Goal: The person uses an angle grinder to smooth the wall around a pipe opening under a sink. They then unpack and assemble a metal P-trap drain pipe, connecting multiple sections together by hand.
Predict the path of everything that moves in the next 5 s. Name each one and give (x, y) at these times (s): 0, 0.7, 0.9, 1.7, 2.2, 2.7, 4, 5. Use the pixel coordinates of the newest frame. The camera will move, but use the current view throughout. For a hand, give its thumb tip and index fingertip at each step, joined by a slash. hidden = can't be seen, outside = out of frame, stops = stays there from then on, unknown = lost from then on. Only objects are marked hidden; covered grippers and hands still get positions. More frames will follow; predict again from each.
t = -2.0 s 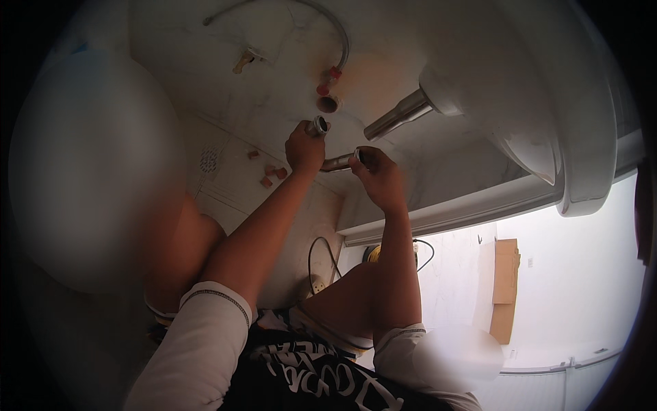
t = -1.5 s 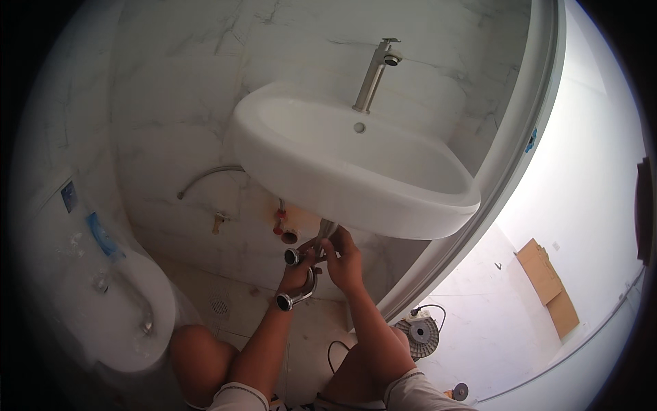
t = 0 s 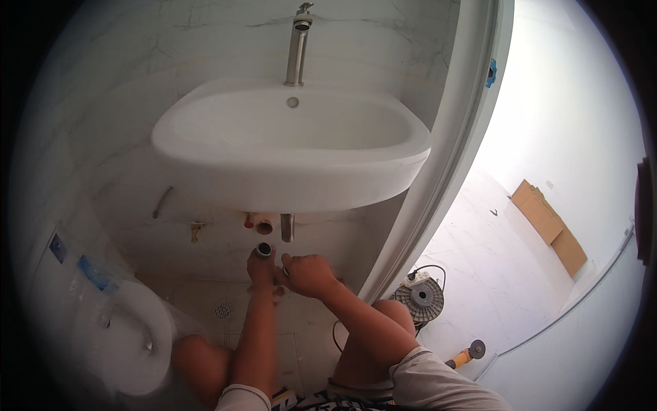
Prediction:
chrome U-shaped trap pipe: (275, 271) (255, 266) (253, 269) (161, 280) (101, 349) (108, 348) stops
chrome slip nut: (264, 250) (250, 218) (250, 224) (155, 233) (101, 314) hidden (115, 326) (115, 326)
left hand: (273, 247)/(265, 251) (255, 227)/(243, 216) (254, 233)/(245, 222) (157, 248)/(146, 236) (104, 326)/(98, 313) (116, 297)/(118, 280) (298, 299)/(281, 292) (306, 310)/(286, 303)
right hand: (276, 272)/(291, 269) (294, 267)/(293, 243) (294, 270)/(291, 239) (300, 256)/(303, 255) (304, 259)/(306, 262) (306, 251)/(297, 249) (286, 246)/(281, 219) (270, 251)/(276, 220)

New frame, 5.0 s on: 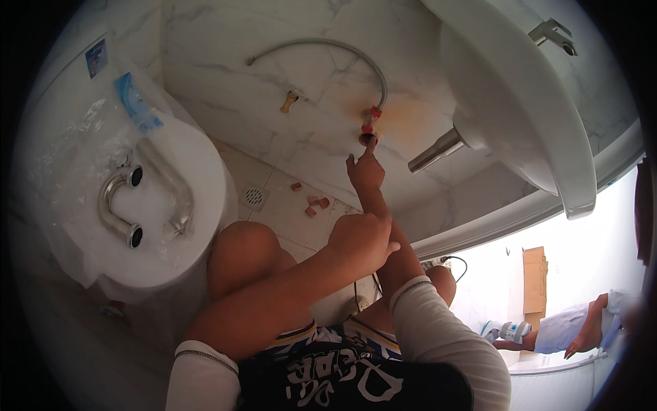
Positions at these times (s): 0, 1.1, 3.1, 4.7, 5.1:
orange pipe fragments: (315, 203) (313, 218) hidden hidden hidden
left hand: (396, 248)/(376, 231) (356, 244)/(351, 230) (390, 220)/(373, 201) (419, 232)/(424, 210) (366, 175)/(344, 150)
right hand: (347, 163)/(372, 138) (307, 203)/(303, 200) (322, 203)/(332, 196) (453, 260)/(454, 249) (411, 220)/(389, 216)

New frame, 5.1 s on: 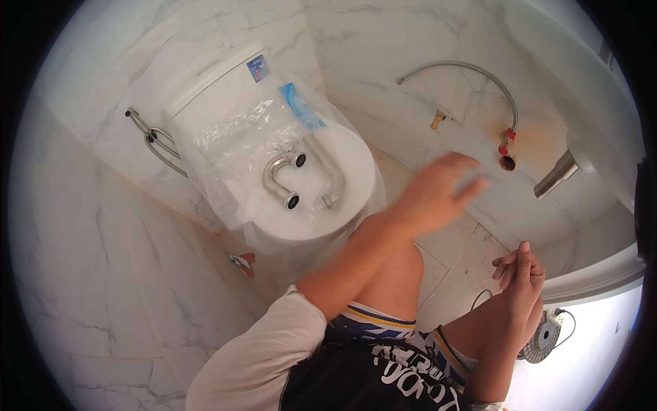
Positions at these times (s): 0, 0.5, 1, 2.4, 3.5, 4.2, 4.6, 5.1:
chrome U-shaped trap pipe: (269, 178) (280, 187) (275, 176) (275, 176) (275, 176) (275, 176) (275, 176) (279, 180)
long chrome pipe with elbow: (327, 167) (327, 167) (347, 165) (329, 148) (355, 144) (359, 157) (395, 156) (420, 145)
clear plastic pipe sleeve: (325, 164) (325, 164) (339, 161) (329, 141) (348, 137) (271, 113) (265, 124) hidden
left hand: (486, 188)/(473, 165) (284, 183)/(295, 170) (304, 132)/(303, 131) (310, 89)/(313, 89) (314, 81)/(326, 80) (200, 73)/(206, 69) (231, 100)/(220, 91) (288, 169)/(290, 147)
right hand: (523, 242)/(506, 235) (379, 189)/(387, 176) (357, 184)/(375, 179) (349, 152)/(351, 157) (361, 108)/(358, 116) (385, 181)/(383, 178) (430, 178)/(413, 184) (413, 189)/(405, 179)

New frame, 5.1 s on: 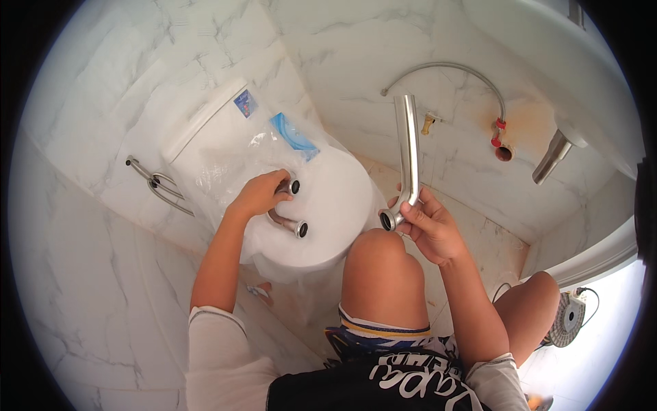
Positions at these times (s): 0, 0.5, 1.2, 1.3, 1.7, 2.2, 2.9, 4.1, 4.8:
chrome U-shaped trap pipe: (274, 215) (369, 250) (452, 278) (449, 281) (439, 282) (440, 289) (414, 321) (432, 304) (434, 304)
long chrome pipe with elbow: (409, 156) (436, 126) (506, 166) (505, 168) (495, 166) (488, 170) (490, 293) (499, 270) (499, 263)
chrome slip nut: (295, 187) (382, 207) (473, 232) (472, 236) (461, 239) (460, 241) (460, 277) (468, 257) (467, 255)
left hand: (289, 198)/(288, 177) (379, 229)/(384, 207) (472, 250)/(471, 218) (472, 255)/(473, 225) (465, 258)/(463, 227) (463, 260)/(462, 231) (460, 300)/(475, 273) (460, 252)/(465, 248) (459, 249)/(467, 243)
right hand: (408, 201)/(400, 191) (428, 178)/(427, 161) (487, 213)/(501, 176) (489, 214)/(503, 177) (481, 217)/(499, 182) (478, 214)/(494, 181) (484, 298)/(494, 274) (474, 272)/(490, 260) (473, 264)/(494, 253)

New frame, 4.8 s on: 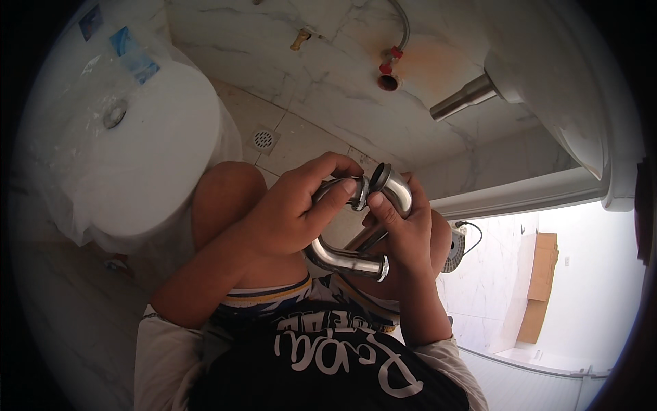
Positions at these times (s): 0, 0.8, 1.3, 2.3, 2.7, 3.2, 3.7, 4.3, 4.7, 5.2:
chrome U-shaped trap pipe: (318, 253) (317, 250) (310, 250) (296, 256) (298, 250) (290, 253) (307, 269) (306, 275) (335, 261) (319, 233)
long chrome pipe with elbow: (395, 201) (390, 203) (390, 212) (384, 218) (385, 205) (403, 203) (382, 207) (372, 223) (355, 204) (325, 171)
chrome slip nut: (361, 193) (359, 187) (359, 195) (351, 203) (351, 191) (399, 177) (355, 194) (341, 223) (424, 186) (408, 209)
left hand: (349, 185)/(356, 177) (342, 181)/(353, 174) (344, 181)/(355, 178) (340, 182)/(361, 182) (340, 174)/(353, 175) (344, 181)/(353, 181) (362, 265)/(355, 233) (374, 279)/(364, 236) (374, 251)/(370, 234) (347, 194)/(351, 185)
right hand: (364, 202)/(386, 188) (355, 210)/(394, 191) (352, 220)/(395, 188) (346, 225)/(390, 173) (349, 211)/(390, 166) (395, 201)/(413, 147) (359, 224)/(373, 167) (353, 249)/(338, 208) (415, 220)/(430, 161) (401, 235)/(417, 203)

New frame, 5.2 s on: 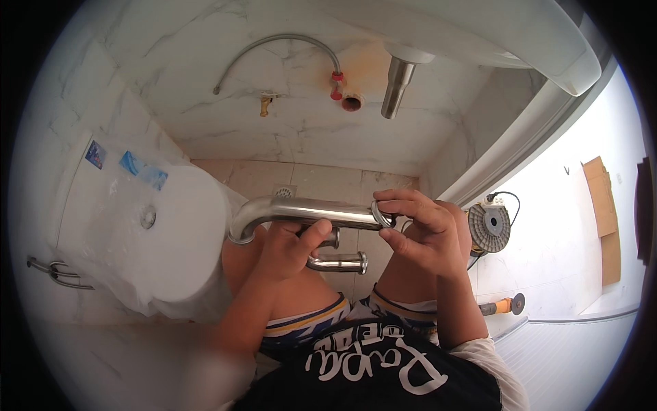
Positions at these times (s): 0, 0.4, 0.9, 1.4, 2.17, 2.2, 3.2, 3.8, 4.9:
chrome U-shaped trap pipe: (316, 261) (311, 260) (307, 259) (309, 263) (296, 278) (296, 278) (310, 283) (305, 263) hidden
long chrome pipe with elbow: (303, 211) (304, 201) (305, 196) (306, 209) (279, 225) (279, 224) (269, 221) (268, 223) (296, 246)
chrome slip nut: (381, 215) (384, 211) (381, 204) (383, 218) (331, 236) (331, 235) (321, 230) (332, 212) (346, 181)
left hand: (323, 223)/(334, 213) (309, 203)/(334, 203) (305, 196)/(332, 202) (309, 213)/(323, 219) (243, 199)/(303, 211) (241, 200)/(303, 212) (229, 208)/(294, 211) (248, 243)/(297, 207) (340, 224)/(325, 197)
right hand: (386, 240)/(385, 206) (372, 240)/(382, 195) (369, 225)/(377, 188) (372, 238)/(373, 202) (322, 263)/(334, 207) (321, 263)/(333, 208) (312, 261)/(324, 207) (321, 248)/(338, 218) (362, 187)/(350, 184)

